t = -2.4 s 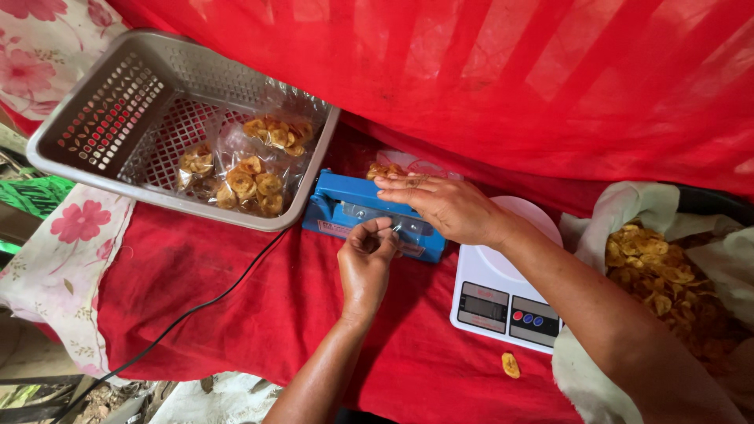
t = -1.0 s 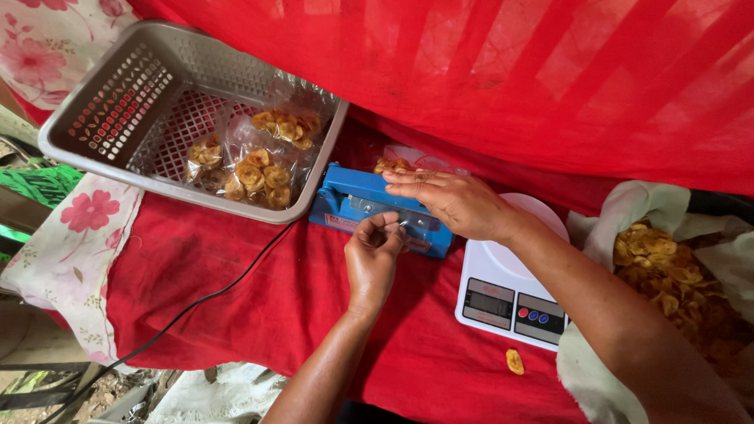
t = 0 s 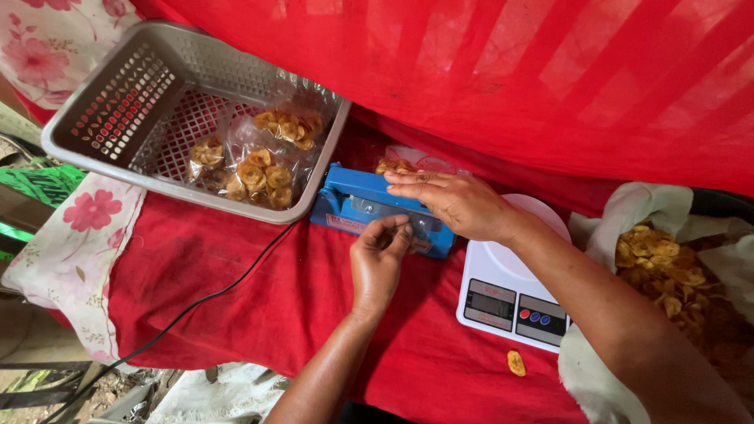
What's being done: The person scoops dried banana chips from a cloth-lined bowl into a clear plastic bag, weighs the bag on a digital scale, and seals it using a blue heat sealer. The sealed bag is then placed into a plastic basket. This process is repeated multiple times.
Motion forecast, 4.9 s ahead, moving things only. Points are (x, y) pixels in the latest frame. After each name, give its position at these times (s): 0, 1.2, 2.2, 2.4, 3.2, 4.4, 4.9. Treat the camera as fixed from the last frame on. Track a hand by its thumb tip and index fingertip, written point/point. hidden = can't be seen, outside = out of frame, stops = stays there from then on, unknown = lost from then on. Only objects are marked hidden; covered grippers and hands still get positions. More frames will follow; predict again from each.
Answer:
clear bag of banana chips: (398, 168) (398, 167) (501, 202) (558, 178) (525, 186) (531, 204) (499, 195)
left hand: (407, 226)/(408, 220) (405, 225)/(408, 219) (509, 209)/(511, 180) (536, 223)/(547, 183) (512, 193)/(510, 189) (494, 204)/(482, 183) (458, 246)/(433, 207)
right hand: (420, 204)/(391, 188) (421, 204)/(389, 186) (497, 223)/(476, 197) (544, 198)/(534, 169) (525, 194)/(517, 187) (557, 210)/(545, 187) (520, 177)/(508, 159)

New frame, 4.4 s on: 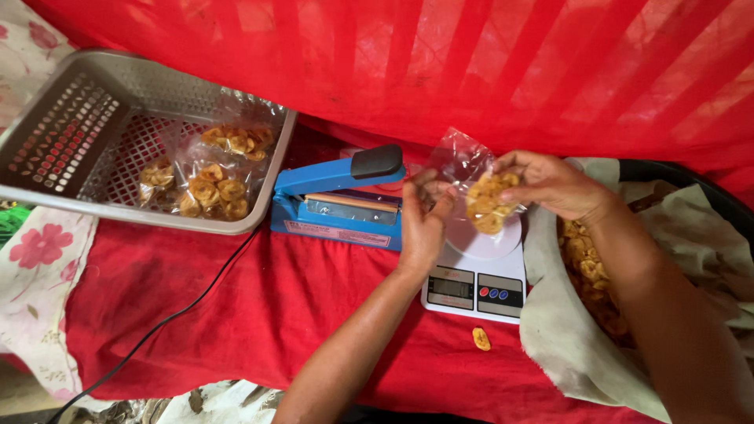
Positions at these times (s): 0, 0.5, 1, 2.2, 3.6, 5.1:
clear bag of banana chips: (481, 191) (450, 185) (372, 193) (360, 204) (354, 208) (354, 209)
left hand: (447, 195)/(434, 176) (417, 237)/(389, 203) (368, 232)/(364, 224) (366, 230)/(357, 219) (361, 226)/(354, 216) (360, 225)/(357, 217)
right hand: (504, 194)/(492, 173) (469, 166)/(456, 151) (360, 144)/(357, 145) (369, 102)/(361, 100) (374, 196)/(336, 187) (373, 198)/(337, 188)

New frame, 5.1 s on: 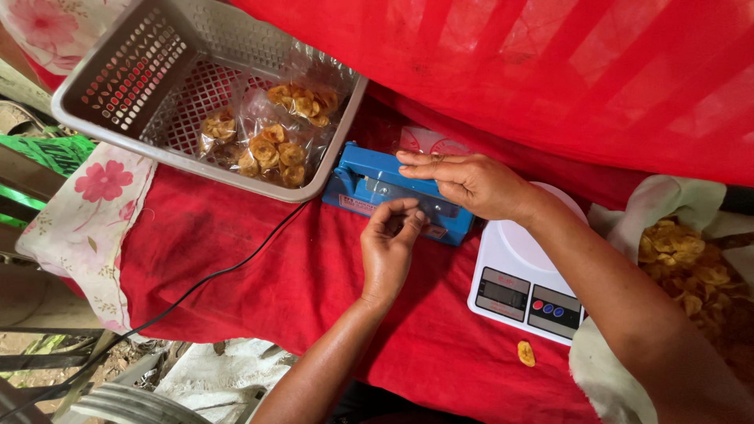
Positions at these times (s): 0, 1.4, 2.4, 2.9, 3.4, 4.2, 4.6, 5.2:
clear bag of banana chips: (415, 196) (413, 193) (415, 194) (414, 193) (420, 190) (580, 167) (561, 175) (559, 175)
left hand: (419, 213)/(416, 205) (421, 215)/(422, 207) (421, 213)/(424, 205) (422, 214)/(424, 204) (421, 213)/(423, 202) (568, 187)/(565, 145) (551, 177)/(544, 171) (549, 178)/(540, 176)
right hand: (441, 188)/(405, 172) (439, 187)/(403, 172) (440, 186)/(404, 172) (438, 186)/(403, 172) (443, 152)/(419, 134) (576, 180)/(572, 151) (557, 176)/(546, 169) (565, 173)/(549, 172)

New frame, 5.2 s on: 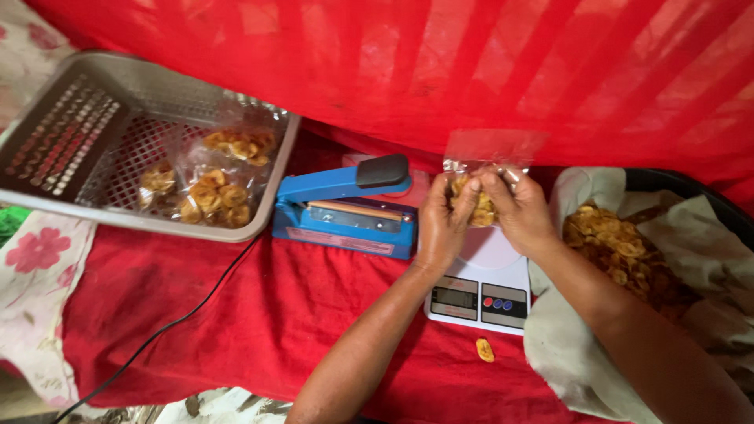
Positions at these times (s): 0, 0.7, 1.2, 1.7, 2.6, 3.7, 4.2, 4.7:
clear bag of banana chips: (485, 179) (485, 177) (478, 176) (477, 176) (352, 202) (359, 220) (357, 216) (354, 215)
blue heat sealer: (344, 213) (344, 213) (344, 213) (344, 213) (344, 213) (325, 219) (331, 218) (331, 217)
left hand: (475, 183)/(469, 182) (472, 184)/(474, 184) (457, 177)/(463, 184) (451, 192)/(426, 173) (354, 243)/(356, 235) stops
right hand: (491, 176)/(479, 177) (484, 178)/(474, 178) (484, 199)/(480, 176) (505, 165)/(507, 140) (349, 164)/(336, 151) (337, 188)/(312, 164) (359, 198)/(334, 185) (361, 201)/(340, 188)

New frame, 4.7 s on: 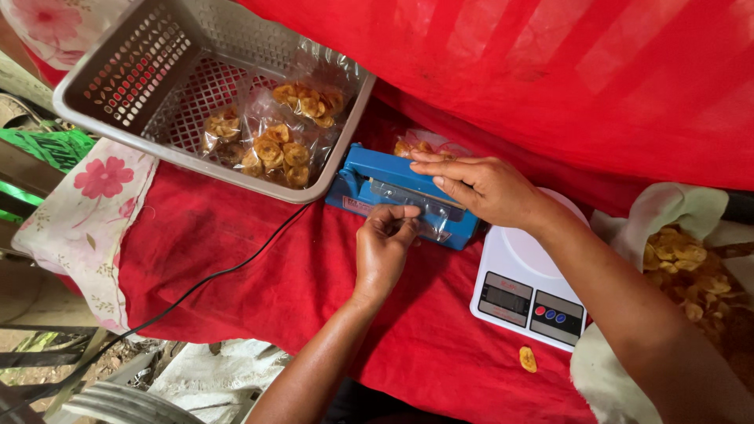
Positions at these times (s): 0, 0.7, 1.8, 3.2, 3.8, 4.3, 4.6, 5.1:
clear bag of banana chips: (419, 196) (420, 195) (419, 195) (419, 194) (417, 194) (420, 198) (451, 188) (585, 158)
left hand: (414, 219)/(416, 212) (412, 218)/(415, 211) (411, 216)/(413, 209) (413, 216)/(414, 210) (411, 216)/(413, 209) (416, 219)/(415, 211) (439, 215)/(444, 197) (559, 193)/(557, 144)
right hand: (437, 183)/(416, 165) (437, 186)/(414, 166) (434, 185)/(410, 164) (436, 185)/(411, 163) (434, 185)/(410, 164) (440, 169)/(419, 139) (523, 165)/(501, 110) (588, 171)/(581, 147)

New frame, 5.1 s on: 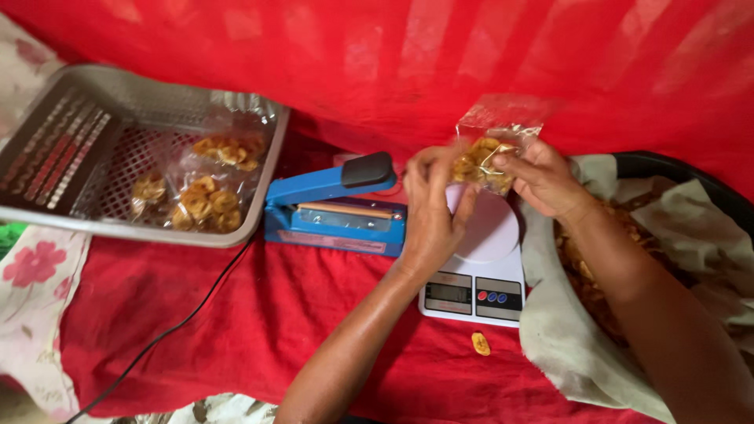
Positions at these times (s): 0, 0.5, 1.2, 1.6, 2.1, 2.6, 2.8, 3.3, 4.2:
clear bag of banana chips: (492, 151) (484, 162) (477, 169) (474, 167) (347, 89) (177, 144) stops
empty clear plastic bag: hidden hidden hidden hidden (395, 184) (395, 184) (395, 184) (397, 186) (457, 161)
left hand: (473, 187)/(457, 144) (463, 178)/(462, 172) (458, 175)/(462, 173) (455, 176)/(462, 172) (457, 178)/(468, 180) (471, 196)/(474, 206) (485, 207)/(482, 212) (487, 211)/(486, 212) (472, 196)/(458, 171)
right hand: (502, 161)/(492, 141) (478, 172)/(470, 169) (475, 176)/(464, 174) (472, 175)/(462, 174) (335, 63)/(333, 66) (435, 113)/(424, 118) (435, 188)/(427, 179) (428, 186)/(430, 178) (513, 141)/(506, 165)

